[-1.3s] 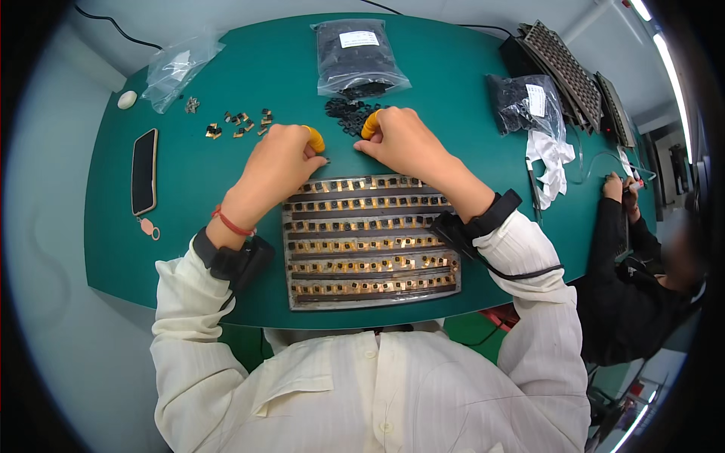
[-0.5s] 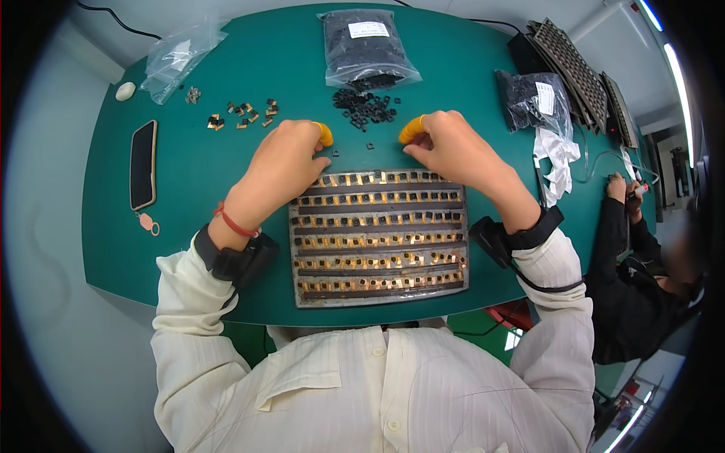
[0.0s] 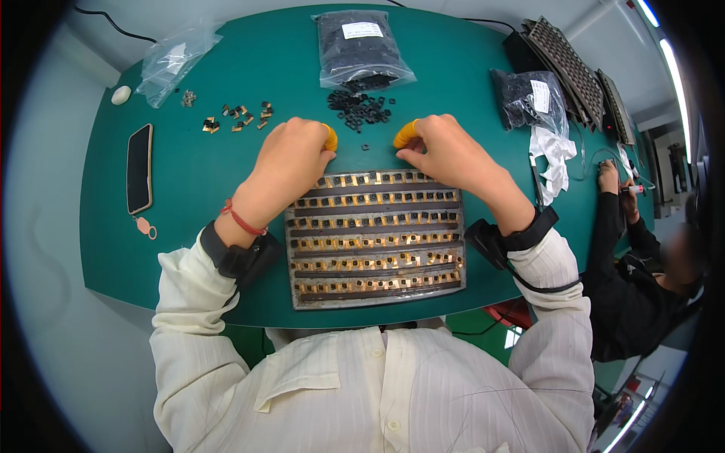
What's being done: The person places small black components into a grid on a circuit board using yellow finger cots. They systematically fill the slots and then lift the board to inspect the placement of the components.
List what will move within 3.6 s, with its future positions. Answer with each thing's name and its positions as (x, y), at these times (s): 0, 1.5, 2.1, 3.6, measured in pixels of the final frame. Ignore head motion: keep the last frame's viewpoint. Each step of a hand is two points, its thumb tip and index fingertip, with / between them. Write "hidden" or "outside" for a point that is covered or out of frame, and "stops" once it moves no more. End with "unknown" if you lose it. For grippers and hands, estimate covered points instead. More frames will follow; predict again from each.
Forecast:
small black square component: (365, 147) (452, 237) hidden hidden
left hand: (327, 153)/(324, 145) (318, 267)/(292, 273) (321, 244)/(293, 245) (328, 150)/(319, 144)
right hand: (403, 153)/(403, 142) (458, 244)/(461, 235) (435, 250)/(464, 260) (386, 156)/(388, 145)

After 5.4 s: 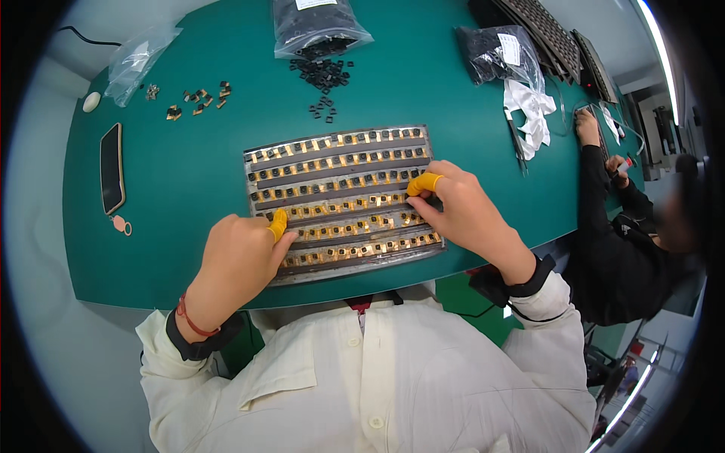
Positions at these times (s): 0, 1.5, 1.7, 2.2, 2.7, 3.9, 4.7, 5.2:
left hand: (291, 239)/(265, 249) (290, 122)/(284, 116) (293, 121)/(286, 117) (292, 124)/(285, 118) (285, 159)/(277, 152) (293, 142)/(282, 131) (285, 120)/(280, 111) (305, 123)/(297, 114)
right hand: (417, 201)/(420, 194) (344, 114)/(351, 107) (351, 113)/(357, 108) (372, 111)/(372, 102) (346, 118)/(349, 107) (393, 222)/(429, 227) (331, 117)/(333, 108) (331, 121)/(335, 113)

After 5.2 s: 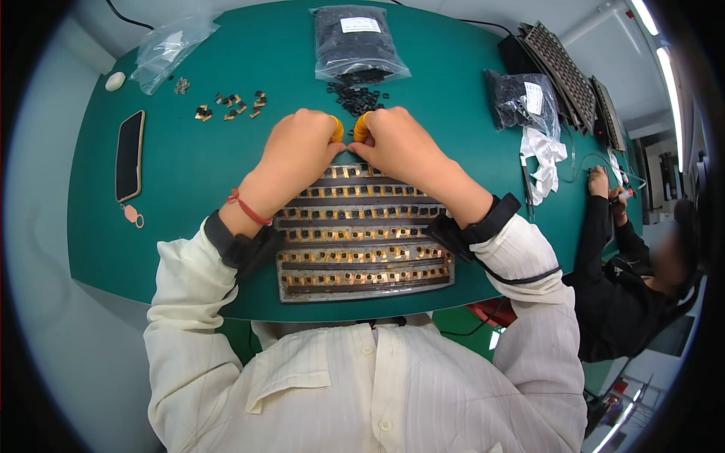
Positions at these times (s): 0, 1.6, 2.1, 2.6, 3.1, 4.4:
left hand: (334, 146)/(328, 136) (333, 251)/(319, 248) (347, 229)/(315, 226) (351, 133)/(339, 124) (344, 205)/(337, 195) (346, 270)/(344, 274)
right hand: (359, 148)/(364, 140) (395, 233)/(420, 228) (365, 133)/(371, 120) (382, 140)/(384, 133) (377, 140)/(380, 135) (389, 255)/(409, 261)

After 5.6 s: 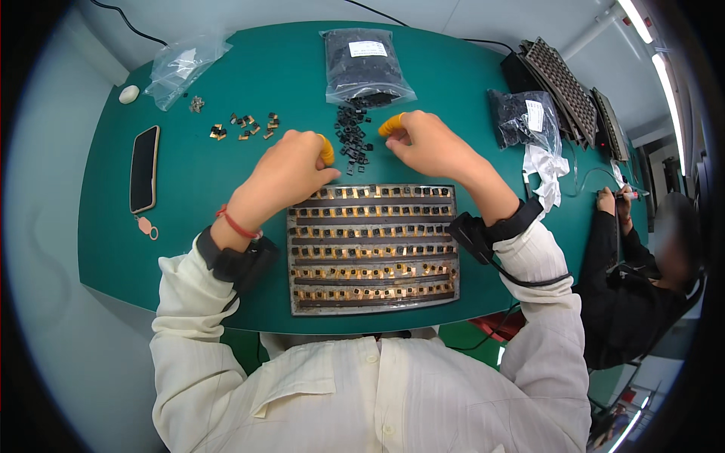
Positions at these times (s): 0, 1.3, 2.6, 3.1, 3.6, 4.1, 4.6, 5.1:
left hand: (332, 171)/(321, 159) (331, 183)/(324, 177) (358, 225)/(342, 219) (345, 170)/(334, 162) (325, 168)/(319, 159) (339, 169)/(332, 162) (371, 238)/(364, 228) (383, 272)/(361, 264)
right hand: (391, 143)/(387, 130) (374, 168)/(376, 162) (387, 273)/(405, 275) (388, 200)/(393, 191) (367, 170)/(370, 160) (375, 173)/(375, 163) (387, 174)/(389, 165) (459, 267)/(462, 260)

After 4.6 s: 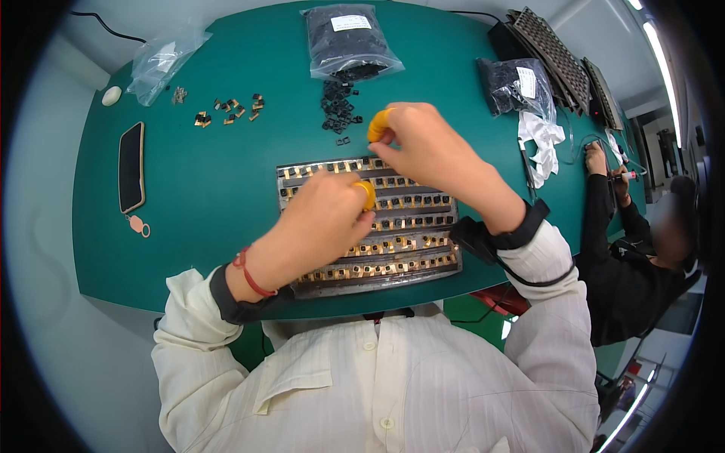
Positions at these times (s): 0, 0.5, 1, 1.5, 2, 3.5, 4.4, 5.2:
left hand: (366, 213)/(358, 204) (381, 248)/(358, 242) (382, 260)/(351, 255) (313, 170)/(303, 159) (336, 143)/(323, 136) (289, 258)/(283, 249) (297, 254)/(273, 250) (313, 140)/(304, 138)
right hand: (378, 146)/(379, 137) (459, 238)/(462, 231) (451, 244)/(456, 238) (438, 255)/(459, 261) (422, 174)/(428, 165) (380, 146)/(381, 137) (432, 257)/(455, 263) (396, 144)/(399, 134)

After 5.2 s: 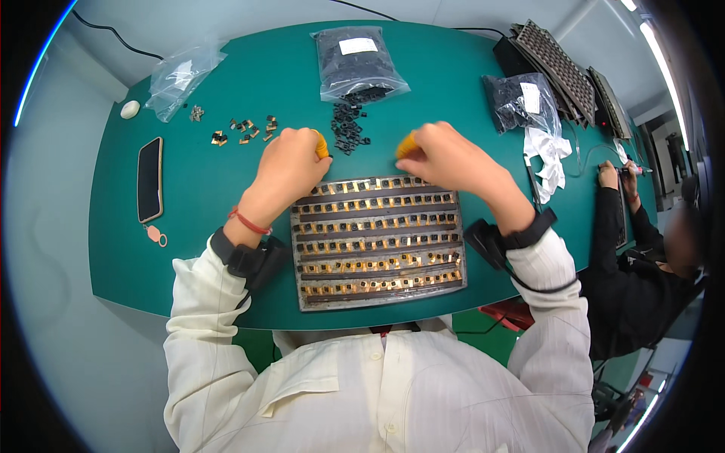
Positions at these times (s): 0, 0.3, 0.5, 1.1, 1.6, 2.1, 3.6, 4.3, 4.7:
left hand: (325, 160)/(316, 157) (311, 153)/(306, 147) (310, 157)/(304, 147) (315, 157)/(311, 148) (326, 162)/(322, 155) (304, 186)/(299, 181) (318, 284)/(295, 278) (337, 149)/(331, 137) (328, 164)/(324, 156)
right hand: (404, 164)/(408, 154) (372, 146)/(375, 135) (381, 156)/(382, 148) (359, 170)/(355, 161) (370, 162)/(370, 155) (362, 169)/(359, 164) (435, 274)/(452, 277) (426, 191)/(430, 183) (370, 144)/(370, 136)

